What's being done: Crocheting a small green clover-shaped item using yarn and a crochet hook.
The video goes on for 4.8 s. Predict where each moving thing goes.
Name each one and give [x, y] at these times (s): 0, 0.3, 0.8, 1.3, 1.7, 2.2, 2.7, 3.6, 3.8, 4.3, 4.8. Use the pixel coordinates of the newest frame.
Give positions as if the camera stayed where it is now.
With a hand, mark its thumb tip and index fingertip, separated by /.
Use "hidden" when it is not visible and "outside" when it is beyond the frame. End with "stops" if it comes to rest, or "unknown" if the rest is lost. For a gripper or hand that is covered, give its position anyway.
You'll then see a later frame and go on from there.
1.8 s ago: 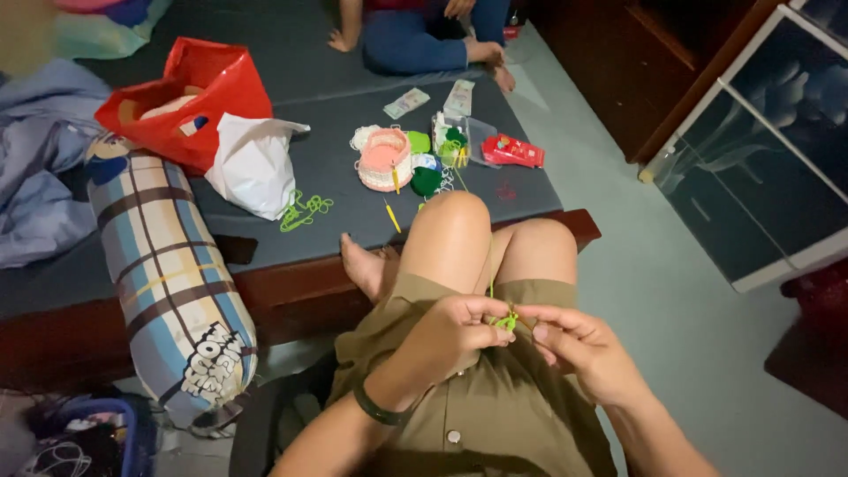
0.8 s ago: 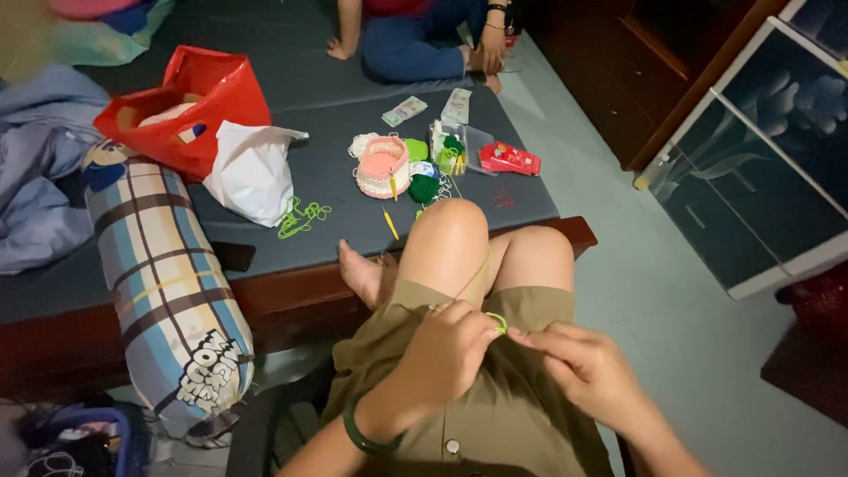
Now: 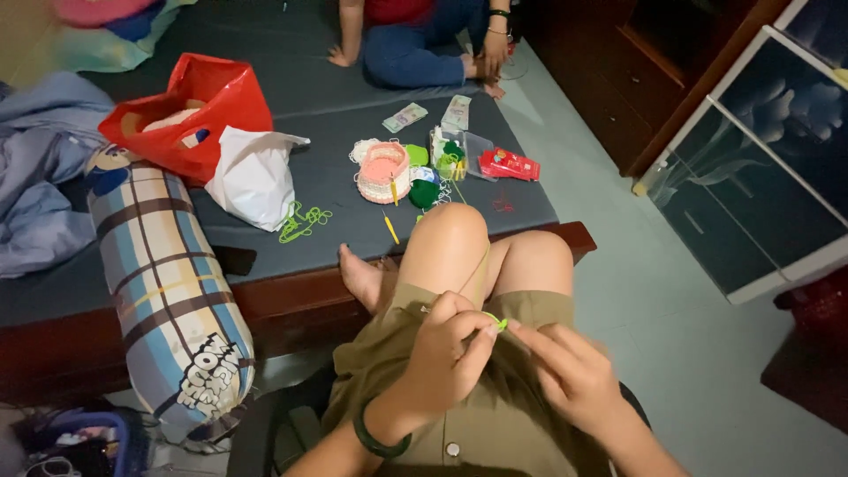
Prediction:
small green crochet piece with yarn: [501, 325] [497, 331] [512, 343] [509, 341] [506, 338] [508, 326] [502, 333] [503, 331] [506, 336] [505, 342] [496, 331]
left hand: [491, 333]/[497, 328] [488, 330]/[493, 339] [500, 352]/[504, 353] [500, 362]/[516, 340] [502, 346]/[514, 323] [503, 339]/[508, 304] [495, 350]/[508, 320] [500, 348]/[513, 331] [508, 351]/[508, 342] [496, 345]/[501, 349] [488, 339]/[490, 336]
right hand: [538, 356]/[513, 328] [547, 364]/[512, 328] [545, 357]/[520, 339] [548, 371]/[509, 354] [532, 352]/[510, 344] [531, 339]/[535, 326] [544, 357]/[534, 338] [538, 348]/[523, 327] [535, 349]/[513, 331] [530, 347]/[510, 336] [537, 364]/[515, 339]

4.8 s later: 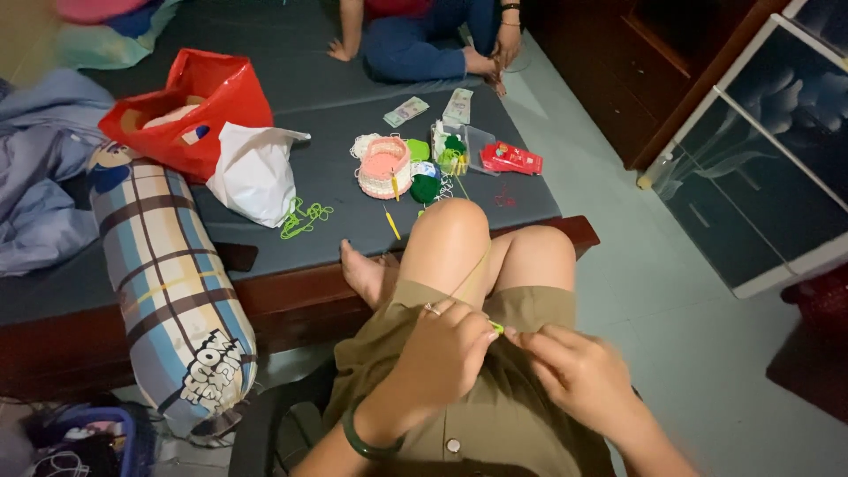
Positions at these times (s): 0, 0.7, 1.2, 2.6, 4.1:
small green crochet piece with yarn: [497, 327] [496, 332] [510, 342] [505, 319] [500, 331]
thin metal crochet hook: hidden hidden [527, 341] [519, 324] [523, 338]
left hand: [489, 336]/[490, 332] [485, 334]/[487, 336] [497, 350]/[497, 347] [503, 334]/[504, 292] [501, 350]/[511, 338]
right hand: [538, 360]/[516, 336] [537, 357]/[511, 328] [542, 356]/[516, 335] [527, 336]/[519, 317] [536, 352]/[518, 327]

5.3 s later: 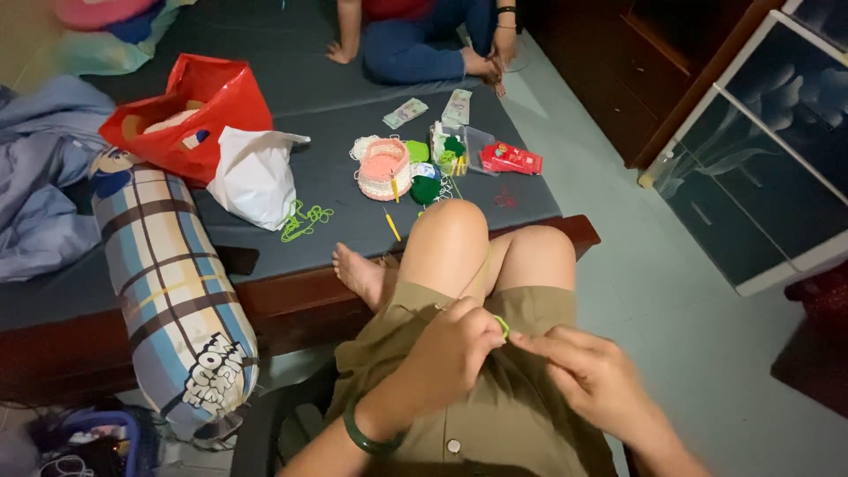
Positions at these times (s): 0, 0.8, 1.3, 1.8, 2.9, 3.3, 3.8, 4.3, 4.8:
small green crochet piece with yarn: [501, 326] [503, 328] [513, 341] [503, 345] [510, 346] [518, 359] [516, 346] [513, 333] [511, 321]
thin metal crochet hook: hidden hidden [529, 341] hidden [527, 345] hidden hidden hidden [526, 324]
left hand: [498, 346]/[503, 343] [494, 332]/[498, 333] [501, 343]/[506, 347] [492, 333]/[499, 351] [497, 339]/[503, 354] [494, 348]/[504, 364] [496, 353]/[515, 334] [491, 336]/[515, 301] [504, 334]/[513, 308]
right hand: [557, 368]/[518, 340] [547, 362]/[517, 327] [543, 356]/[518, 328] [548, 365]/[514, 338] [538, 361]/[519, 331] [551, 365]/[528, 348] [535, 364]/[505, 345] [531, 336]/[515, 324] [537, 335]/[535, 321]

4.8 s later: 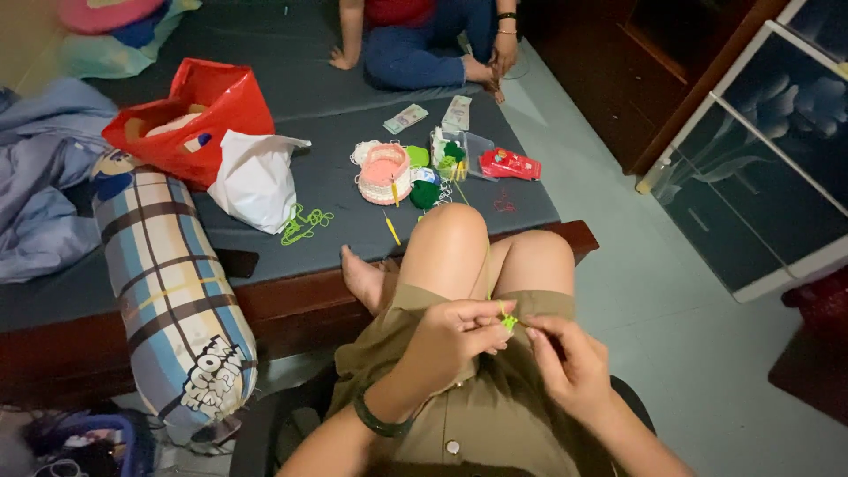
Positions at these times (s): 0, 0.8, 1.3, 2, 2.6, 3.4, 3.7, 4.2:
small green crochet piece with yarn: [509, 322] [502, 333] [498, 345] [510, 339] [510, 341] [506, 342] [514, 344] [511, 337]
thin metal crochet hook: [523, 325] [520, 336] [517, 349] [525, 337] stops
left hand: [502, 335]/[511, 308] [495, 347]/[511, 327] [481, 351]/[508, 346] [503, 353]/[511, 337] [499, 337]/[506, 341] [492, 340]/[496, 347] [482, 334]/[499, 342] [507, 345]/[510, 332]
right hand: [534, 336]/[532, 321] [551, 362]/[533, 330] [550, 363]/[532, 351] [539, 347]/[520, 328] [539, 350]/[518, 332] [542, 353]/[520, 336] [547, 350]/[526, 335] [550, 358]/[522, 331]

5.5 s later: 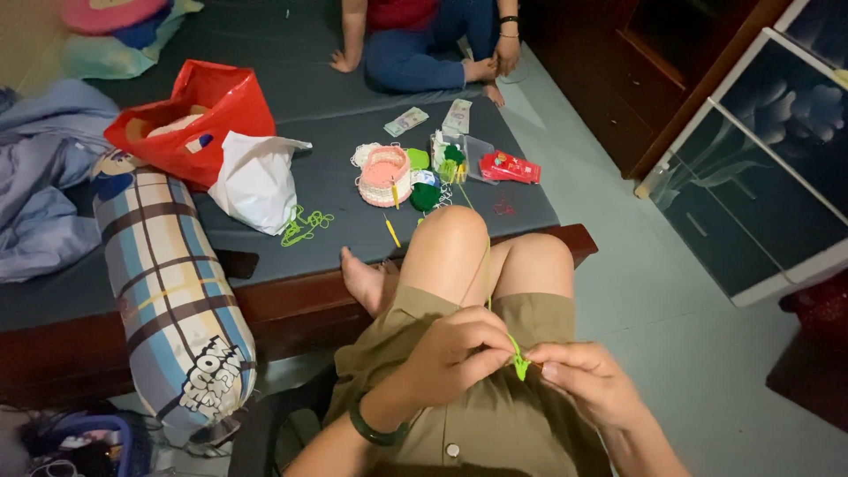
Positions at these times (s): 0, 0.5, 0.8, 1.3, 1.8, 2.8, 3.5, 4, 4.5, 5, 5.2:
small green crochet piece with yarn: [521, 367] [520, 374] [518, 373] [525, 371] [511, 357] [498, 332] stops
thin metal crochet hook: [537, 364] [534, 371] [534, 373] [539, 368] [530, 360] [520, 335] [518, 333] [517, 332] [517, 334] [513, 339] [513, 340]
left hand: [503, 358]/[508, 356] [503, 360]/[504, 360] [500, 360]/[504, 361] [500, 365]/[503, 360] [479, 350]/[510, 316] [486, 335]/[502, 326] [490, 333]/[505, 318] stops
right hand: [550, 373]/[533, 359] [548, 377]/[527, 372] [549, 381]/[528, 371] [554, 376]/[533, 367] [546, 367]/[521, 359] [536, 348]/[515, 330] [533, 345]/[510, 326] [532, 347]/[510, 328] [532, 348]/[509, 326] [528, 351]/[505, 332] [527, 352]/[506, 334]

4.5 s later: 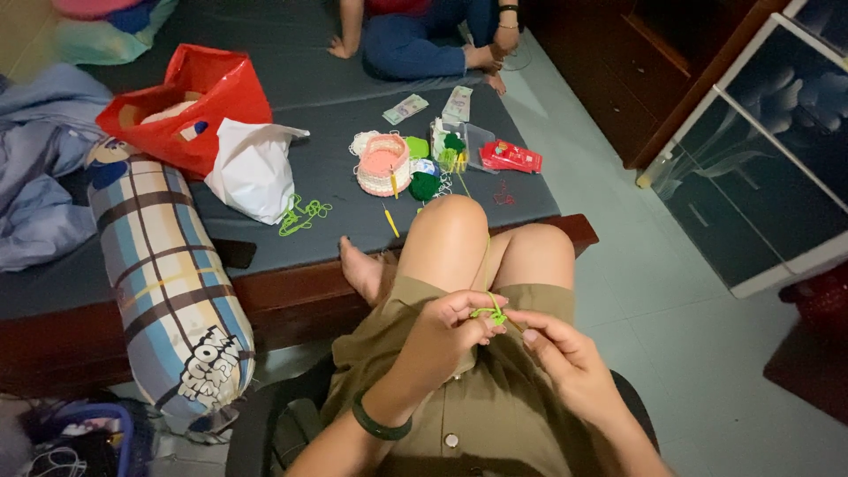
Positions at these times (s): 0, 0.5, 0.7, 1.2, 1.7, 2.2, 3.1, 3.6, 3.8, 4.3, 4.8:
small green crochet piece with yarn: [496, 317] [493, 317] [493, 318] [494, 322] [497, 333] [494, 324] [490, 315] [488, 311] [493, 321] [500, 327] [505, 342]
thin metal crochet hook: [517, 325] [513, 329] [512, 330] [514, 331] [514, 339] [511, 333] [504, 321] [515, 332] [520, 337] [519, 331] [522, 341]
left hand: [491, 321]/[505, 307] [490, 326]/[504, 308] [490, 326]/[505, 308] [479, 317]/[501, 310] [489, 342]/[503, 321] [488, 335]/[500, 313] [491, 328]/[495, 301] [485, 323]/[494, 299] [485, 328]/[503, 313] [495, 333]/[507, 323] [482, 328]/[510, 327]
right hand: [532, 339]/[509, 317] [527, 342]/[505, 322] [527, 343]/[505, 325] [528, 344]/[506, 326] [529, 347]/[510, 334] [536, 363]/[512, 331] [514, 342]/[506, 320] [532, 340]/[507, 314] [540, 353]/[509, 328] [535, 344]/[508, 321] [538, 353]/[514, 331]

